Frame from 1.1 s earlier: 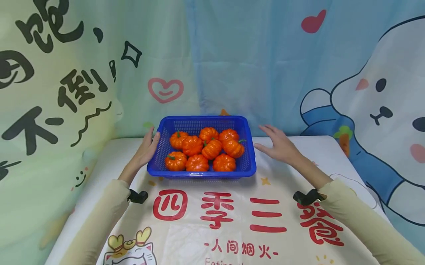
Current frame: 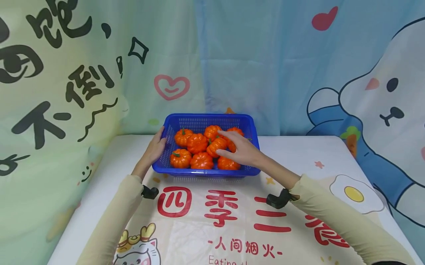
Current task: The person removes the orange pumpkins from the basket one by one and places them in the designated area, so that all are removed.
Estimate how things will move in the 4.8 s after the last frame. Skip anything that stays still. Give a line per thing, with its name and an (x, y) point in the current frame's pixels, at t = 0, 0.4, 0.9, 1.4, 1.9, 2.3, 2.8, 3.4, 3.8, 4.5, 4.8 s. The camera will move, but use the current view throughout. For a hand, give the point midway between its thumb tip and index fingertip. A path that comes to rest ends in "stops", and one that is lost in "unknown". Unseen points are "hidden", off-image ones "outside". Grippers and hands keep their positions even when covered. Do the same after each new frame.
orange pumpkin: (197, 144) (197, 144) (197, 144) (196, 144) (196, 144) (196, 145) (197, 142) (201, 144) (209, 149) (235, 170) (249, 169)
right hand: (222, 141) (212, 141) (197, 135) (196, 137) (195, 138) (196, 138) (197, 137) (204, 137) (212, 141) (241, 162) (257, 160)

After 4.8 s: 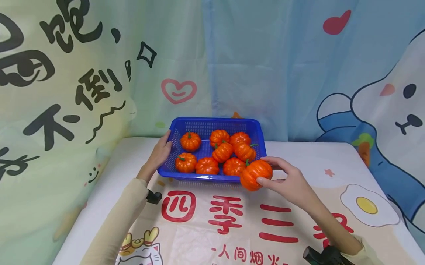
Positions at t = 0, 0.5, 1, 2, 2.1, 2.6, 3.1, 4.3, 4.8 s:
orange pumpkin: (256, 175) (280, 174) (287, 170) (289, 166) (291, 165) (290, 164) (291, 165) (280, 150) (275, 147)
right hand: (264, 167) (289, 166) (295, 165) (297, 163) (297, 163) (297, 162) (295, 164) (285, 149) (280, 146)

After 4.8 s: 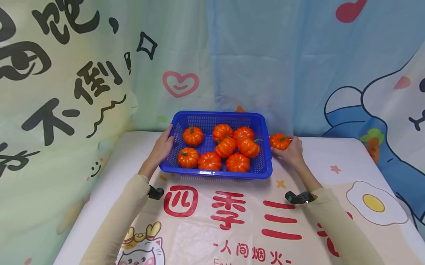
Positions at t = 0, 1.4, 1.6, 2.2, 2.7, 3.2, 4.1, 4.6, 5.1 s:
right hand: (285, 142) (298, 152) (293, 151) (283, 153) (271, 158) (251, 158) (220, 151) (210, 145) (202, 131)

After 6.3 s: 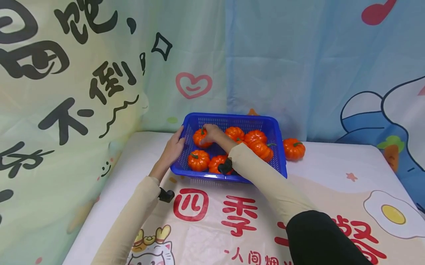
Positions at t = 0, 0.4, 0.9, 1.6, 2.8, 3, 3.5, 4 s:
orange pumpkin: (203, 138) (205, 133) (231, 131) (277, 155) (320, 143) (324, 144) stops
right hand: (207, 136) (210, 130) (237, 129) (281, 152) (325, 139) (330, 139) stops

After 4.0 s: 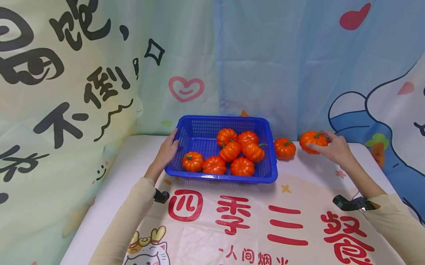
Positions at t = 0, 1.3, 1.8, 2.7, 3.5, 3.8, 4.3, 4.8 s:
orange pumpkin: (313, 142) (312, 152) stops
orange pumpkin: (253, 152) (253, 152) (253, 152) (253, 152) (253, 152) (252, 150) (252, 150) (250, 144)
right hand: (319, 137) (316, 148) (318, 147) (277, 146) (254, 144) (252, 148) (253, 149) (251, 145)

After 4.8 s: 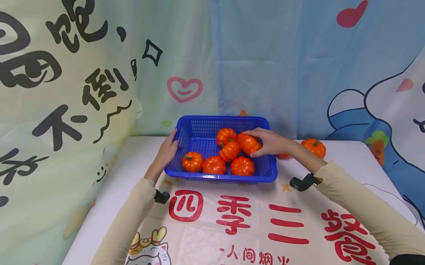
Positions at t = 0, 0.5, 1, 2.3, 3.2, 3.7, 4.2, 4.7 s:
orange pumpkin: (249, 144) (251, 137) (255, 134) (299, 139) (332, 145) (344, 148) (348, 151) (351, 150)
right hand: (251, 144) (252, 137) (255, 134) (298, 136) (332, 142) (344, 144) (348, 147) (352, 147)

